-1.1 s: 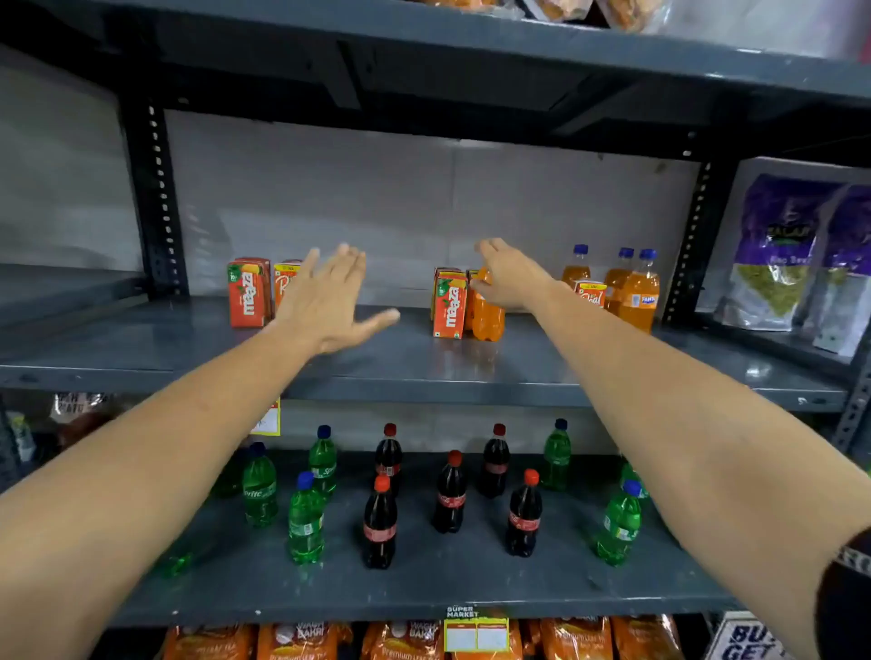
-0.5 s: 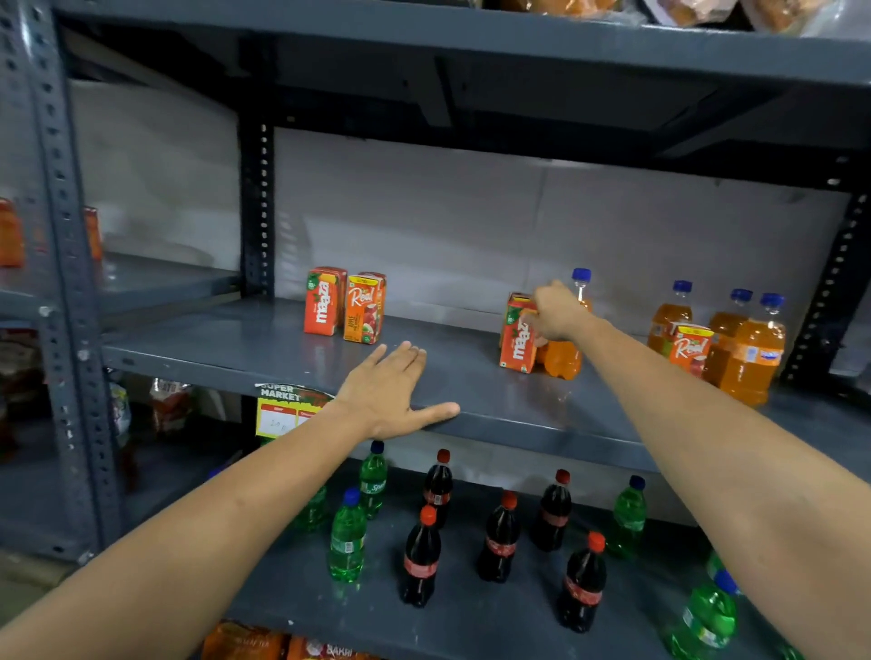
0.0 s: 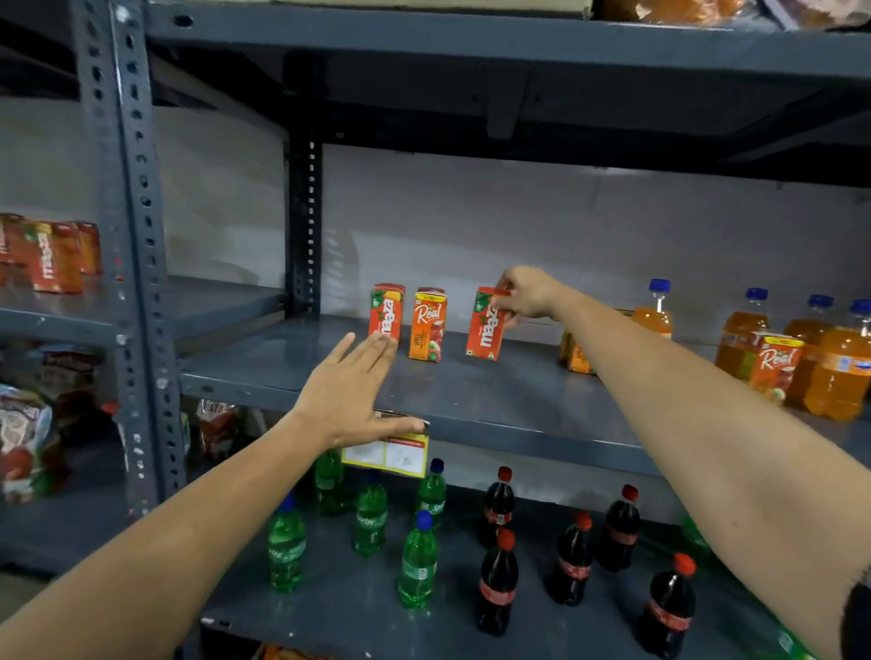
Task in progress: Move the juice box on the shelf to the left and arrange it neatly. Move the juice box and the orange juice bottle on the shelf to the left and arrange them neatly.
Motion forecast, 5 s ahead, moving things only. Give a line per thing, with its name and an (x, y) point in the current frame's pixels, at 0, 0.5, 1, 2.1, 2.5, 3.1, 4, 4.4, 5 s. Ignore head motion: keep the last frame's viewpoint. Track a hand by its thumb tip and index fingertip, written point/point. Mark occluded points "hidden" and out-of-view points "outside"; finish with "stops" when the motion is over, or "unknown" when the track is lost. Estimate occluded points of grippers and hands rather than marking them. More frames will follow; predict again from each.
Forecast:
red Maaza juice box: (486, 324) (469, 333) stops
orange Real juice box: (427, 325) (427, 325) (435, 329) (600, 349) stops
orange Fanta bottle: (653, 316) (653, 316) (653, 316) (653, 316) (676, 345) (747, 353) (737, 351) stops
orange Real juice box: (772, 366) (772, 366) (772, 366) (772, 366) (772, 366) (772, 366) (735, 378) (651, 356) (649, 351)
left hand: (423, 419)/(394, 335) (419, 416)/(398, 332) (419, 419)/(403, 343) (627, 450)/(566, 368) (683, 463)/(609, 374) (805, 476)/(703, 381) (642, 449)/(561, 370) (617, 450)/(544, 365) (419, 420)/(396, 346)
right hand: (492, 303)/(499, 296) (435, 298)/(452, 271) (441, 306)/(450, 292) (616, 284)/(617, 260) (689, 288)/(684, 282) (747, 310)/(749, 288) (748, 341)/(725, 330) (664, 330)/(652, 317) (482, 327)/(496, 295)

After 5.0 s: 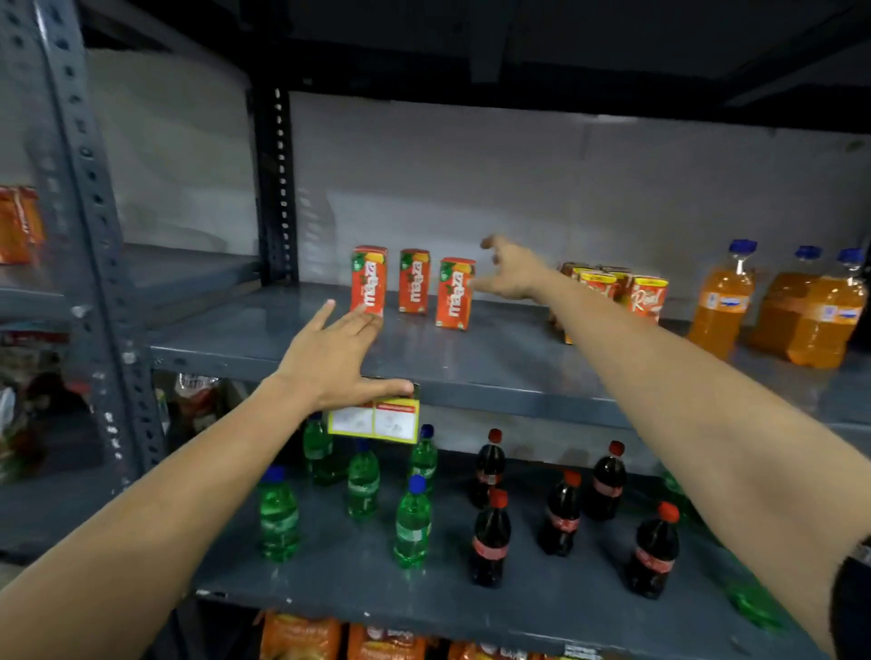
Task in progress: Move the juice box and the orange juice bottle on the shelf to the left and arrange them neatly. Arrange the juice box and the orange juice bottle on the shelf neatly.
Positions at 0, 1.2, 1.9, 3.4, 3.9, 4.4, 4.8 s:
red Maaza juice box: (455, 293) (417, 289) (413, 290) (403, 290) stops
orange Real juice box: (593, 291) (593, 291) (593, 291) (584, 309) (584, 310) (593, 307) (593, 308)
orange Real juice box: (644, 299) (644, 299) (644, 299) (643, 312) (632, 313) (645, 311) (655, 310)
left hand: (408, 384)/(380, 310) (375, 302)/(356, 280) (364, 301)/(355, 281) (591, 342)/(551, 310) (595, 335)/(567, 317) (607, 343)/(572, 314) (708, 343)/(680, 324)
right hand: (469, 288)/(484, 254) (409, 304)/(431, 282) (407, 305)/(424, 283) (630, 334)/(654, 306) (627, 333)/(638, 314) (642, 336)/(674, 320) (781, 355)/(817, 354)

